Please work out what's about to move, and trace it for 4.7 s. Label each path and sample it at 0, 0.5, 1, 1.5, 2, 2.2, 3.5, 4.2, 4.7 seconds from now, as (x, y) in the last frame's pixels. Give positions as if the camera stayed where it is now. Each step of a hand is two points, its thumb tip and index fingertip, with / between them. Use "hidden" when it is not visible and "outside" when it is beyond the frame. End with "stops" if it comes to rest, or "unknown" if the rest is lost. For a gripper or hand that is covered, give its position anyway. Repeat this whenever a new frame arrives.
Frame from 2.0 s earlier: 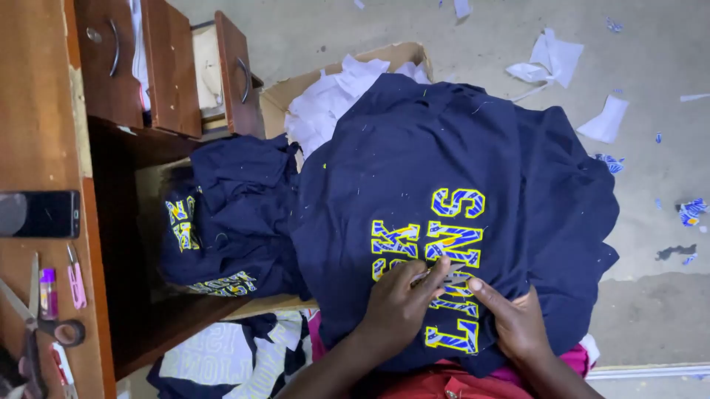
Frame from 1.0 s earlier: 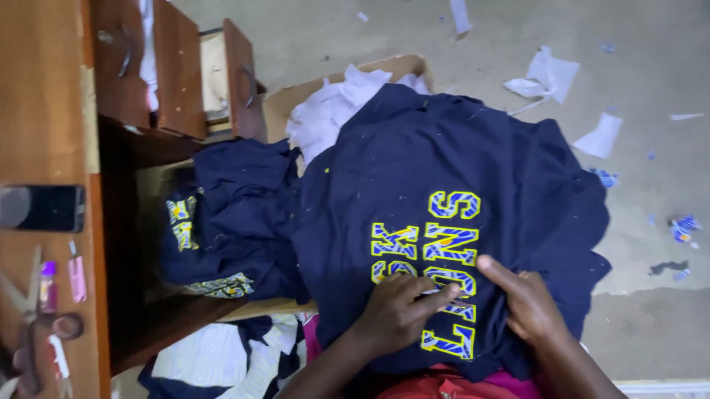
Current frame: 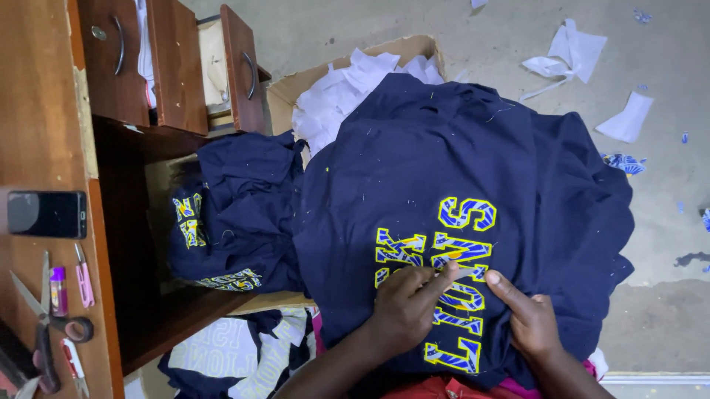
small metal thread snips: (450, 274) (453, 264) (452, 266) (450, 262) (473, 263) (471, 262) (445, 253) (452, 254) (433, 231)
left hand: (435, 284)/(452, 265) (434, 275)/(451, 259) (434, 279)/(452, 261) (444, 275)/(448, 254) (466, 271)/(474, 252) (454, 274)/(469, 252) (438, 263)/(444, 243) (431, 264)/(450, 244) (435, 250)/(425, 219)
right hand: (496, 300)/(491, 276) (493, 299)/(490, 279) (485, 282)/(484, 265) (488, 301)/(484, 286) (492, 299)/(486, 283) (486, 295)/(485, 280) (509, 316)/(485, 280) (503, 318)/(480, 278) (514, 331)/(495, 332)

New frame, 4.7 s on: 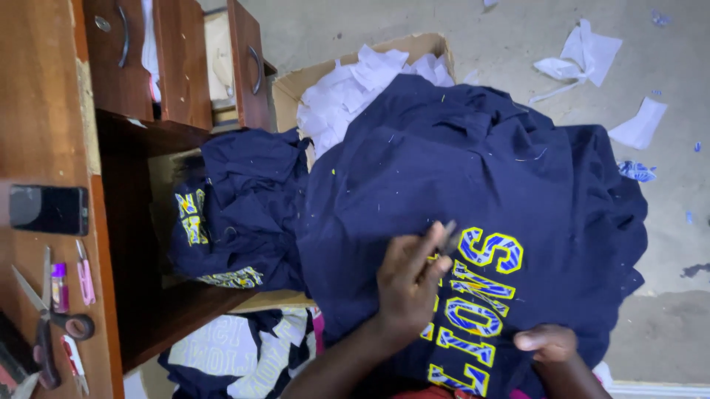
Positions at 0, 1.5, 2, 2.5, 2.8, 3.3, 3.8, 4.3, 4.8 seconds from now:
small metal thread snips: (443, 241) (462, 253) (461, 255) (460, 255) (465, 251) (485, 273) (489, 260) stops
left hand: (444, 260)/(435, 229) (450, 265)/(461, 247) (445, 265)/(460, 249) (452, 268)/(454, 242) (458, 262)/(461, 240) (475, 284)/(480, 259) (479, 274)/(488, 250) (471, 276)/(490, 253) (469, 271)/(488, 251)
right hand: (521, 337)/(502, 338) (518, 300)/(514, 287) (517, 300)/(514, 287) (517, 304)/(514, 289) (516, 299)/(495, 287) (511, 284)/(499, 275) (505, 282)/(487, 270) stops

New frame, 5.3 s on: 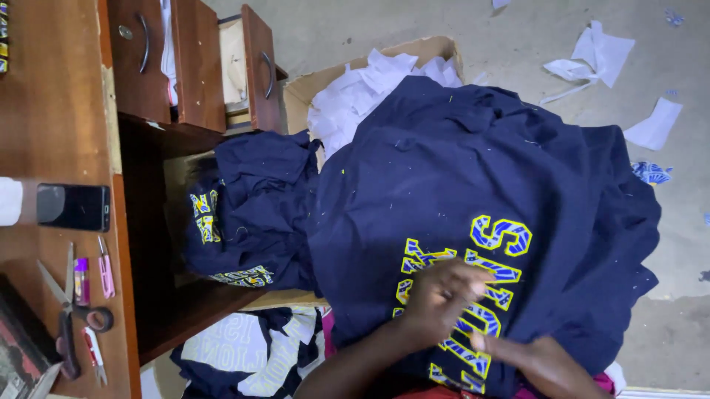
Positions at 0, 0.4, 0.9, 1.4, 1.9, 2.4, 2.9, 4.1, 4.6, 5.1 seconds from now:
small metal thread snips: (464, 290) (385, 243) (425, 319) (451, 295) (452, 295) (454, 295) (451, 296) (455, 293) (439, 291) (451, 309)
left hand: (478, 284)/(489, 281) (399, 247)/(386, 209) (452, 323)/(461, 310) (455, 309)/(444, 287) (450, 303)/(445, 289) (452, 307)/(447, 288) (453, 307)/(445, 287) (437, 296)/(453, 282) (437, 297)/(437, 275) (446, 313)/(449, 296)
right hand: (482, 345)/(468, 315) (504, 335)/(485, 306) (493, 285)/(481, 278) (520, 312)/(510, 293) (520, 315)/(513, 297) (523, 314)/(512, 293) (522, 314)/(511, 293) (520, 316)/(513, 297) (516, 296)/(492, 285) (496, 308)/(487, 298)

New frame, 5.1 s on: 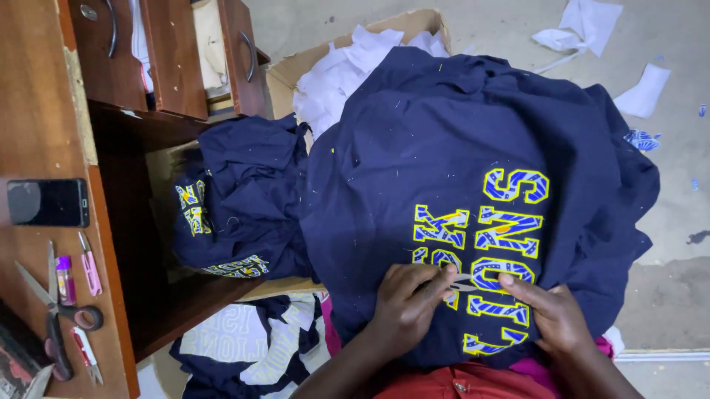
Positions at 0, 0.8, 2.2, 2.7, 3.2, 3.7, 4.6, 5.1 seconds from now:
navy T-shirt with yellow and blue ISK LIONS lettering: (486, 197) (494, 201) (495, 200) (501, 199) (499, 201) (501, 203) (503, 204) (502, 197)
small metal thread snips: (455, 282) (459, 278) (437, 287) (430, 281) (451, 287) hidden hidden (413, 268)
left hand: (449, 286)/(453, 268) (449, 283)/(456, 267) (434, 298)/(428, 272) (430, 285)/(424, 271) (453, 299)/(450, 268) (438, 372)/(470, 366) (381, 264)/(388, 244) (413, 280)/(403, 259)
right hand: (499, 279)/(489, 271) (501, 291)/(495, 277) (530, 292)/(501, 267) (537, 282)/(508, 265) (516, 250)/(483, 253) (500, 282)/(484, 265) (485, 286)/(469, 277) (489, 280)/(480, 269)

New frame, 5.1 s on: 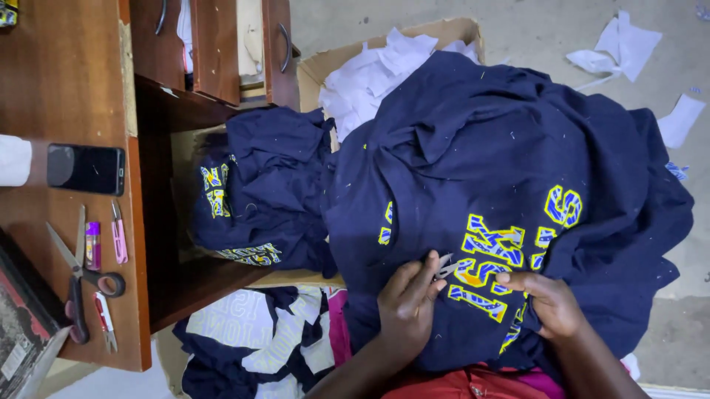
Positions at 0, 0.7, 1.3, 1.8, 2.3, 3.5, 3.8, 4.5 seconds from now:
small metal thread snips: (444, 268) (457, 278) (454, 276) (452, 281) (450, 283) (456, 275) (459, 273) (462, 288)
left hand: (441, 280)/(435, 257) (448, 287)/(448, 266) (441, 286)/(449, 267) (446, 290)/(444, 270) (441, 290)/(446, 274) (435, 283)/(457, 268) (443, 282)/(459, 262) (460, 300)/(455, 276)
right hand: (509, 290)/(501, 278) (506, 288)/(498, 271) (510, 287)/(499, 269) (512, 284)/(501, 268) (511, 284)/(501, 266) (509, 287)/(499, 267) (503, 290)/(493, 270) (513, 282)/(488, 260)

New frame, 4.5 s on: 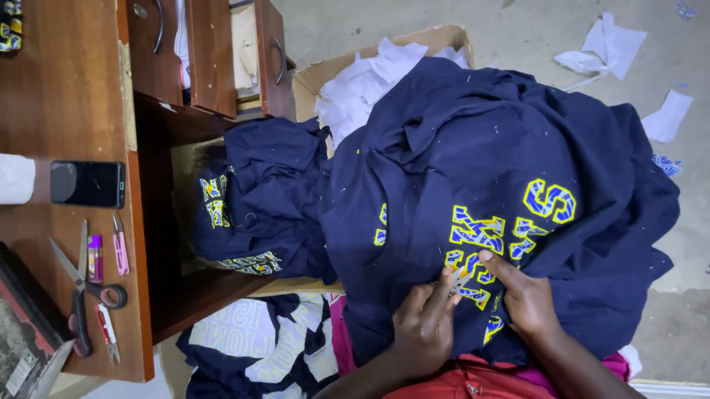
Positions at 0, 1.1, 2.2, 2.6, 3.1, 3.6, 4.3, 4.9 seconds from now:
navy T-shirt with yellow and blue ISK LIONS lettering: (517, 206) (497, 183) (529, 205) (528, 208) (525, 204) stops
small metal thread snips: (455, 282) hidden (451, 266) (456, 264) (449, 264) (447, 288) (459, 300) (471, 305)
left hand: (453, 294)/(447, 270) (470, 321)/(474, 284) (449, 281)/(441, 251) (452, 278)/(455, 255) (448, 273)/(441, 248) (445, 301)/(442, 274) (450, 303)/(457, 294) (468, 313)/(475, 296)
right hand: (509, 277)/(483, 256) (524, 259)/(503, 231) (510, 284)/(502, 261) (499, 261)/(495, 254) (506, 270)/(497, 261) (512, 286)/(503, 261) (498, 258)/(482, 249) (481, 271)/(481, 252)

